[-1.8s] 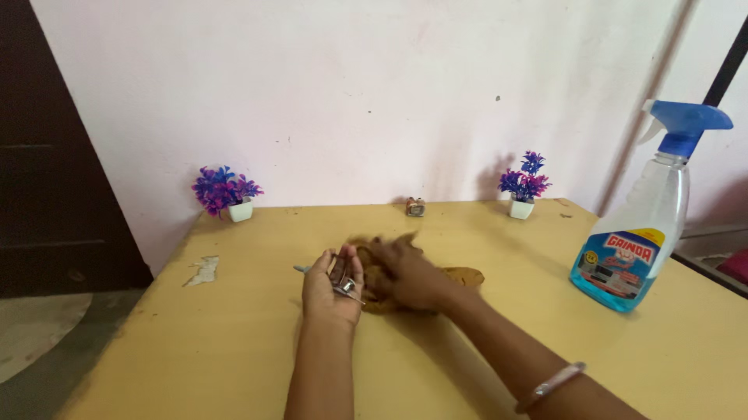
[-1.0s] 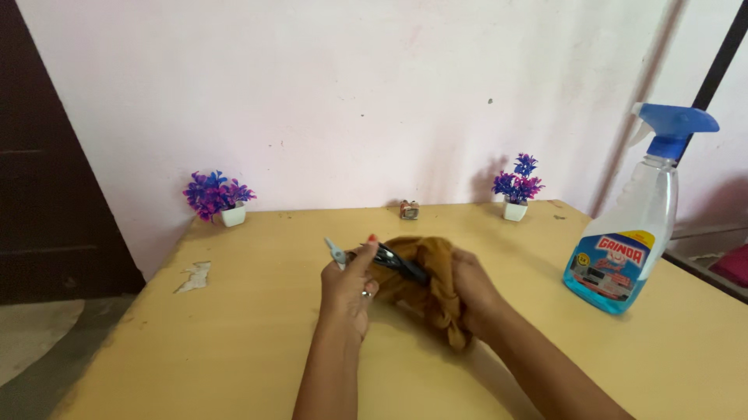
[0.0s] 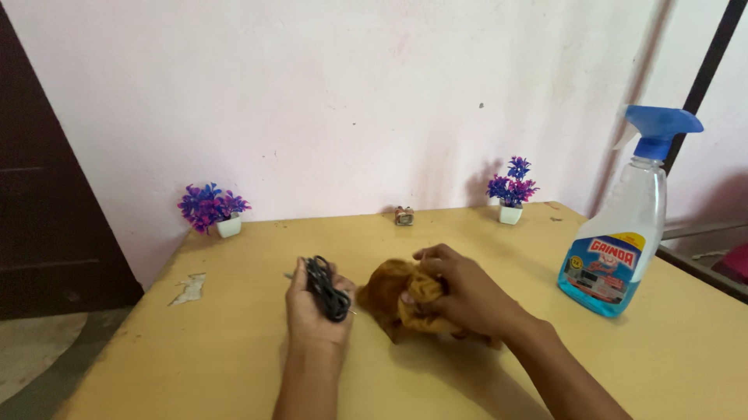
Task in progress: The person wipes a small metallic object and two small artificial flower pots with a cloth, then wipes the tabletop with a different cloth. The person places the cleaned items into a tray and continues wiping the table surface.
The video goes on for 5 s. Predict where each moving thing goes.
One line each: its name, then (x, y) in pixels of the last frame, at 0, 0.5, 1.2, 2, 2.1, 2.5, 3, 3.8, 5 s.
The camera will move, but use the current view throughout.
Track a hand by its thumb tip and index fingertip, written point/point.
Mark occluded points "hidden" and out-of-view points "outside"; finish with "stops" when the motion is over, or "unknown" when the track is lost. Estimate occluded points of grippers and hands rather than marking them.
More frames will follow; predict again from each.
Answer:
mustard brown cloth: (409, 299) (398, 310) (433, 209) (392, 239) (388, 254) (426, 279) (427, 259) (415, 272) (469, 271)
bunch of black cable and small metal tools: (325, 288) (369, 295) (344, 293) (335, 291) (336, 291) (368, 300) (360, 302) (379, 301) (336, 304)
small metallic trinket: (403, 216) (403, 216) (403, 216) (397, 240) (396, 244) (392, 259) (376, 271) hidden (336, 270)
left hand: (296, 257)/(317, 261) (349, 250)/(361, 273) (335, 255)/(340, 256) (320, 255)/(333, 253) (324, 255)/(332, 253) (377, 256)/(381, 260) (367, 264)/(364, 267) (390, 259)/(394, 265) (319, 256)/(322, 261)
right hand: (413, 300)/(409, 270) (374, 282)/(387, 291) (426, 197)/(425, 182) (385, 249)/(386, 219) (387, 263)/(384, 232) (416, 248)/(395, 261) (429, 253)/(425, 224) (420, 252)/(405, 242) (444, 256)/(463, 234)

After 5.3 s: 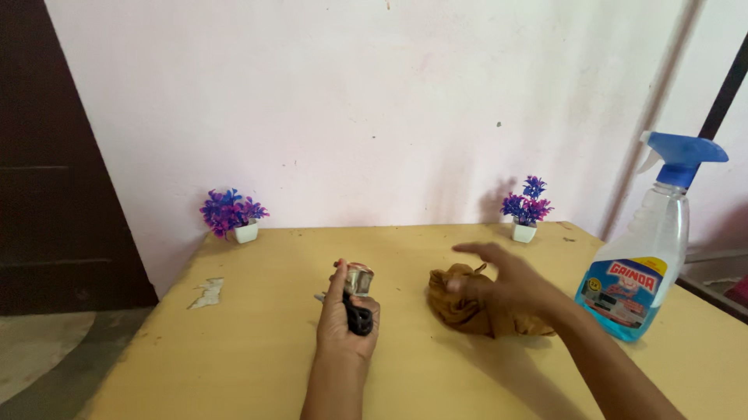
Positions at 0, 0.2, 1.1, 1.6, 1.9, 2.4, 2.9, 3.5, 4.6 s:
mustard brown cloth: (470, 303) (457, 304) (417, 417) (417, 417) hidden hidden hidden hidden hidden
bunch of black cable and small metal tools: (355, 313) (359, 311) (312, 282) outside hidden hidden hidden hidden hidden
left hand: (340, 263)/(340, 268) (345, 260)/(346, 271) (315, 256)/(329, 259) outside unknown
right hand: (460, 288)/(461, 251) (467, 298)/(447, 278) (298, 317)/(300, 285) outside unknown

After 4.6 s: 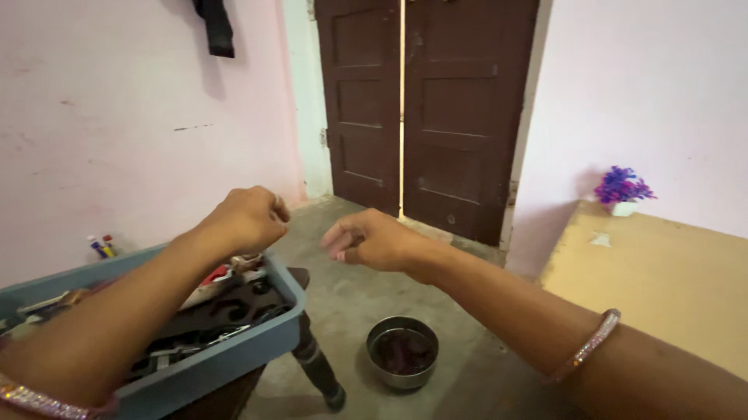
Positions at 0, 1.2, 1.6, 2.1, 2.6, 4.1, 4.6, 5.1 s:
purple artificial plant in white pot: (623, 191) (623, 191) (623, 191) (623, 191) (655, 218) outside outside outside
left hand: (280, 227)/(283, 217) (671, 237)/(654, 230) (632, 231)/(615, 220) (624, 209)/(617, 169) (654, 207)/(642, 206) outside outside outside
right hand: (341, 258)/(327, 248) outside outside outside outside outside outside outside

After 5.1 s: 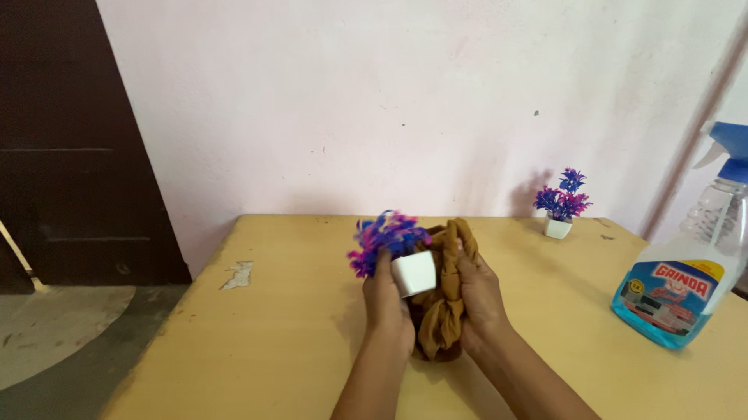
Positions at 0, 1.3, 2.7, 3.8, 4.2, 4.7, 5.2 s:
mustard brown cloth: (442, 292) (438, 285) (445, 295) (451, 300) (457, 306) (468, 207) (505, 218)
purple artificial plant in white pot: (395, 251) (405, 235) (424, 228) (420, 235) (438, 244) (414, 263) (377, 255)
left hand: (381, 249)/(399, 246) (418, 243)/(423, 236) (422, 268)/(423, 253) (430, 269)/(426, 261) (439, 275)/(436, 259) (422, 279)/(396, 254) (374, 283)/(342, 253)
right hand: (459, 244)/(444, 237) (448, 243)/(428, 233) (449, 250)/(435, 242) (454, 257)/(437, 247) (464, 259)/(456, 251) (462, 254)/(445, 233) (527, 230)/(544, 199)

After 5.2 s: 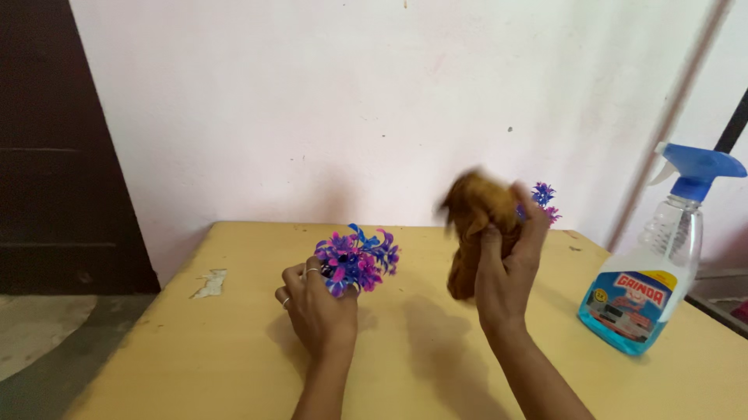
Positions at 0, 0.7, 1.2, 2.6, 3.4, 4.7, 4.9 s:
mustard brown cloth: (477, 228) (419, 226) (462, 190) (426, 290) (426, 296) stops
purple artificial plant in white pot: (354, 261) (360, 252) (376, 251) (393, 237) (391, 243) (388, 244) (395, 245)
left hand: (352, 289)/(320, 260) (377, 274)/(341, 260) (390, 270)/(365, 266) (404, 261)/(396, 256) (389, 263)/(394, 262) (401, 269)/(400, 266) (402, 269)/(407, 266)
right hand: (497, 239)/(513, 210) (429, 275)/(415, 260) (445, 254)/(435, 235) (433, 264)/(420, 252) (438, 253)/(425, 247) (430, 262)/(422, 249) (428, 262)/(418, 249)

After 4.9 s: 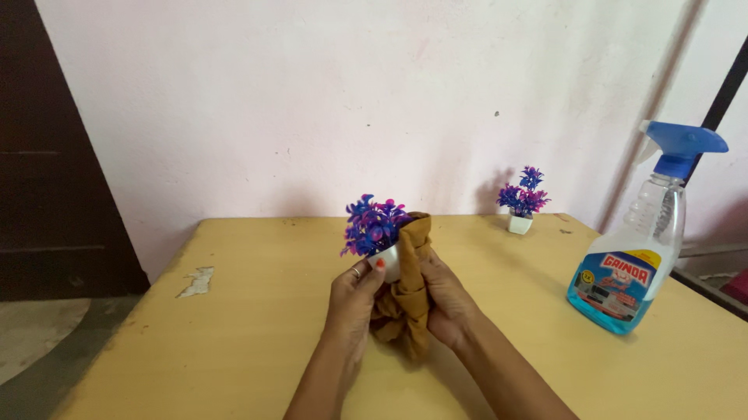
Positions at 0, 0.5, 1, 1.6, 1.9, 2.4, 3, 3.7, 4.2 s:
mustard brown cloth: (407, 289) (406, 284) (400, 309) (427, 268) (572, 88) (433, 226) (471, 233) (484, 241) (462, 259)
purple artificial plant in white pot: (376, 236) (357, 239) (372, 215) (358, 250) (360, 237) (358, 228) (409, 246) (436, 209) (429, 166)
left hand: (384, 259)/(390, 257) (388, 266)/(380, 259) (390, 261)/(366, 247) (357, 281)/(335, 253) (361, 273)/(331, 248) (374, 263)/(346, 252) (413, 282)/(385, 258) (448, 248)/(425, 240) (452, 222)/(441, 220)
right hand: (410, 251)/(400, 239) (406, 254)/(402, 236) (412, 245)/(383, 266) (443, 275)/(438, 264) (552, 126)/(580, 105) (444, 202)/(449, 189) (471, 204)/(474, 184) (499, 204)/(495, 181) (491, 193)/(479, 183)

